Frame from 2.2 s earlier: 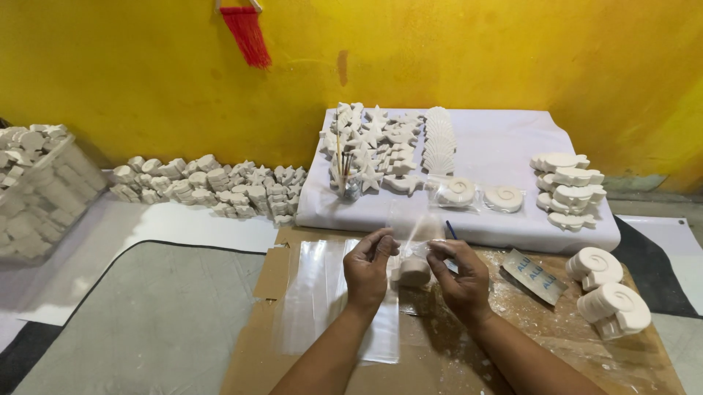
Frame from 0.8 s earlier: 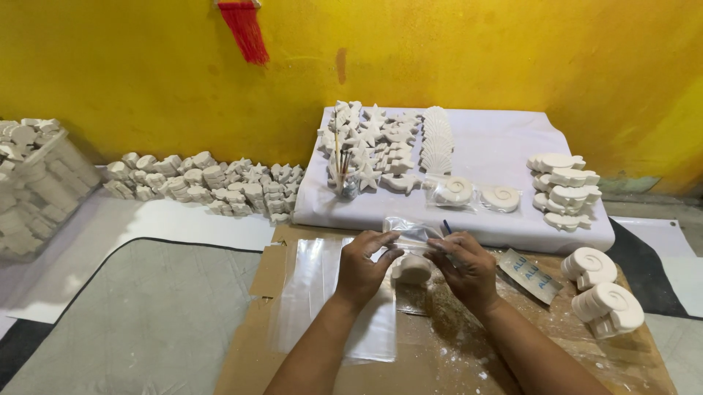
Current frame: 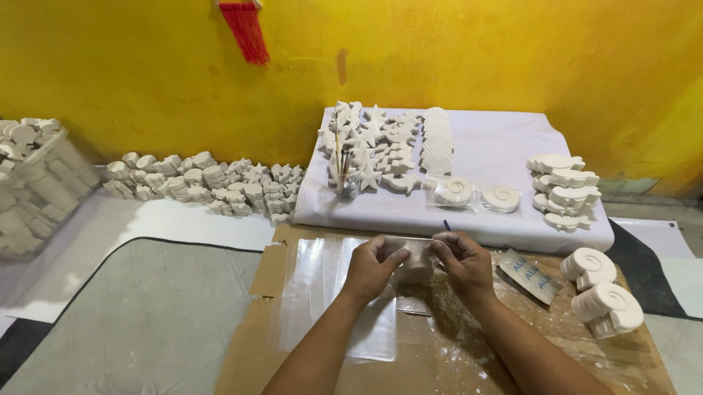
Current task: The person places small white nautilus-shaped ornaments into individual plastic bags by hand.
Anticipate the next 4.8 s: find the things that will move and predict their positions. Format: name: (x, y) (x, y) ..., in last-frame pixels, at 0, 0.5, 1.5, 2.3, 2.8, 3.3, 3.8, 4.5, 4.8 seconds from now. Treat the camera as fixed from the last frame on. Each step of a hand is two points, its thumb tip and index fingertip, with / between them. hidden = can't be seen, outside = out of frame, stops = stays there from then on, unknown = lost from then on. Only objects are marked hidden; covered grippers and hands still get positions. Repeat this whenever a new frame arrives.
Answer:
left hand: (409, 253)/(403, 249) (403, 244)/(404, 242) (391, 235)/(393, 234) (396, 244)/(404, 235) (400, 261)/(398, 237) (398, 253)/(398, 248) (398, 245)/(397, 245) (406, 253)/(400, 248) (406, 252)/(399, 246)
right hand: (433, 241)/(433, 235) (428, 246)/(431, 228) (436, 248)/(429, 238) (415, 259)/(418, 245) (414, 260)/(419, 238) (420, 256)/(426, 251) (418, 248)/(417, 246) (412, 255)/(413, 247) (415, 252)/(414, 261)

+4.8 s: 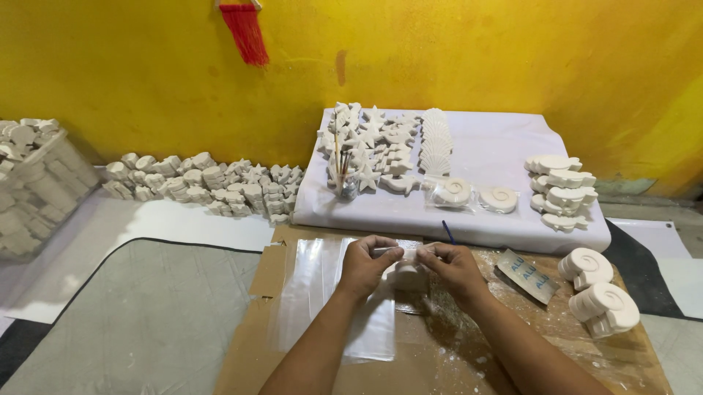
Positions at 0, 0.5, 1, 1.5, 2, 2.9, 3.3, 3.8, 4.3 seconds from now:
white nautilus ornament: (408, 275) (408, 275) (406, 279) (411, 277) (405, 273) (410, 273) (424, 265) (411, 261) (409, 274)
left hand: (406, 252)/(398, 245) (404, 253)/(399, 243) (394, 258)/(383, 245) (414, 282)/(411, 265) (410, 278)/(404, 263) (400, 255)/(399, 257) (395, 235)/(395, 234) (420, 275)/(404, 240) (418, 297)/(412, 248)
right hand: (414, 252)/(413, 260) (419, 250)/(418, 266) (417, 262)/(421, 271) (420, 264)/(423, 275) (410, 288)/(408, 261) (417, 275)/(415, 261) (425, 256)/(422, 249) (419, 263)/(416, 255) (419, 262)/(424, 279)

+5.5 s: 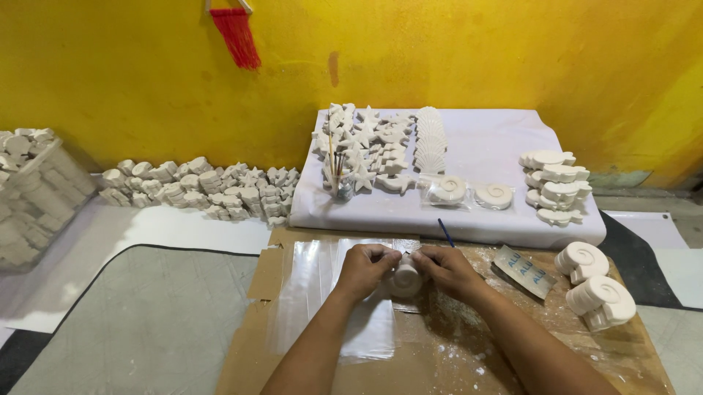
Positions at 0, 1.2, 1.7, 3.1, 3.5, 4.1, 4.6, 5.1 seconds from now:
white nautilus ornament: (405, 280) (402, 272) (401, 274) (488, 191) (484, 190) (490, 186) (495, 182) (495, 182)
clear plastic bag: (405, 273) (402, 265) (401, 266) (486, 191) (482, 190) (478, 188) (494, 183) (494, 183)
clear plastic bag: (372, 308) (372, 308) (372, 308) (372, 308) (372, 308) (372, 308) (372, 308) (372, 294)
left hand: (402, 254)/(399, 255) (410, 264)/(399, 244) (408, 264)/(398, 245) (406, 250)/(391, 242) (405, 248)/(391, 243) (397, 245)/(384, 237) (366, 240)/(362, 234) (371, 255)/(365, 245)
right hand: (413, 254)/(417, 272) (405, 268)/(406, 261) (407, 265)/(408, 258) (496, 182)/(507, 190) (499, 172)/(515, 188) (489, 177)/(516, 180) (440, 201)/(449, 196) (374, 298)/(387, 288)

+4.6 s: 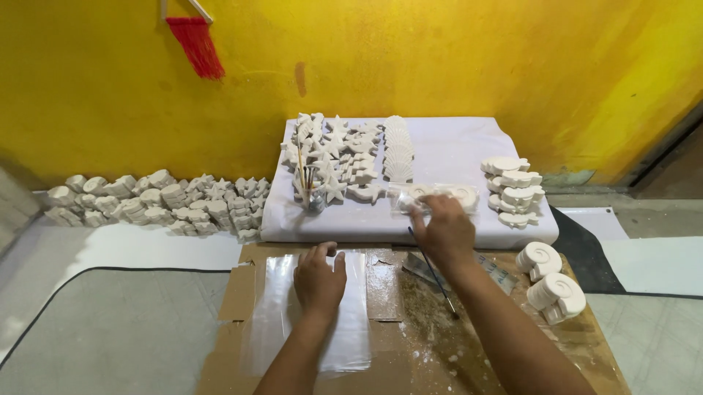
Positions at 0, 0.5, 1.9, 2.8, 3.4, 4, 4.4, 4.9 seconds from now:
white nautilus ornament: (566, 293) (566, 293) (566, 293) (535, 267) (569, 262) (433, 232) (412, 232) (404, 239)
clear plastic bag: (350, 313) (346, 313) (380, 284) (384, 304) (393, 313) (396, 316) (390, 314) (390, 315)
left hand: (340, 253)/(335, 246) (345, 267)/(339, 256) (370, 258)/(370, 258) (379, 271)/(374, 267) (391, 273)/(388, 275) (400, 281)/(394, 284) (401, 284)/(392, 286) (403, 289)/(394, 289)
right hand: (409, 210)/(418, 204) (350, 311)/(363, 299) (387, 257)/(398, 244) (517, 278)/(537, 270) (543, 267)/(576, 256) (428, 243)/(431, 219) (415, 241)/(413, 222) (406, 247)/(405, 236)

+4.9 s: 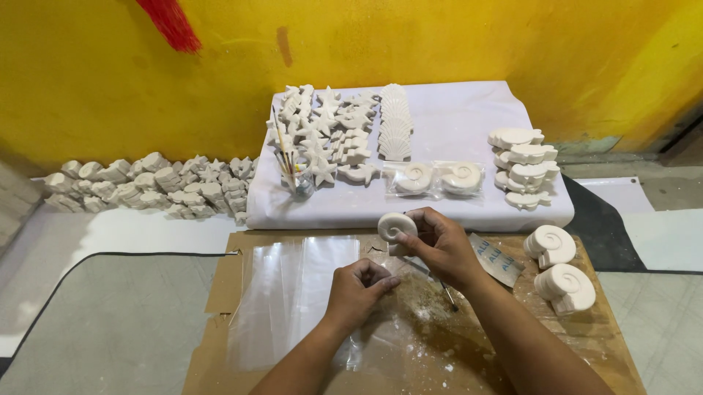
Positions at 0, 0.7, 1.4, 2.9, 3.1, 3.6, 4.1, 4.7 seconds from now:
white nautilus ornament: (397, 230) (402, 227) (397, 231) (393, 237) (392, 240) (385, 257) (375, 267) (388, 281)
clear plastic bag: (383, 311) (383, 312) (382, 311) (380, 312) (379, 313) (380, 316) (374, 309) (385, 290)
left hand: (398, 282)/(389, 282) (398, 280)/(387, 280) (397, 278)/(388, 278) (376, 258)/(392, 254) (377, 259)/(394, 258) (384, 263)/(389, 254) (373, 250)/(373, 243) (385, 263)/(383, 250)
right hand: (399, 239)/(399, 226) (405, 232)/(407, 221) (398, 239)/(400, 227) (397, 240)/(397, 210) (394, 244)/(390, 215) (391, 248)/(398, 245) (389, 264)/(389, 245) (399, 243)/(403, 245)

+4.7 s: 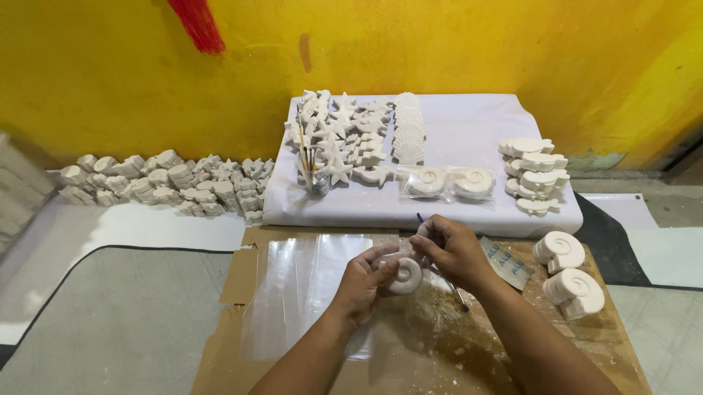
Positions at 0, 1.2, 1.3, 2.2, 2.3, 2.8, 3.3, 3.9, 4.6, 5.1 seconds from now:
white nautilus ornament: (404, 274) (411, 273) (413, 273) (411, 278) (412, 278) (389, 251) (394, 259) (383, 261) (385, 261) (375, 266)
clear plastic bag: (399, 285) (413, 246) (419, 221) (422, 224) (423, 224) (400, 213) (395, 216) (383, 223) (384, 229) (380, 247)
left hand: (400, 258)/(397, 247) (414, 277)/(411, 266) (416, 280)/(414, 266) (416, 281)/(416, 269) (417, 283)/(417, 270) (396, 255)/(396, 247) (387, 249)/(389, 245) (381, 240)/(382, 241) (375, 239)/(379, 241) (356, 233)/(353, 227)
right hand: (414, 239)/(418, 242) (430, 219)/(427, 227) (440, 213)/(435, 222) (429, 225)/(421, 231) (431, 223)/(423, 229) (400, 253)/(397, 245) (405, 248)/(399, 244) (393, 245)/(392, 247) (398, 246)/(394, 241) (399, 245)/(401, 235)

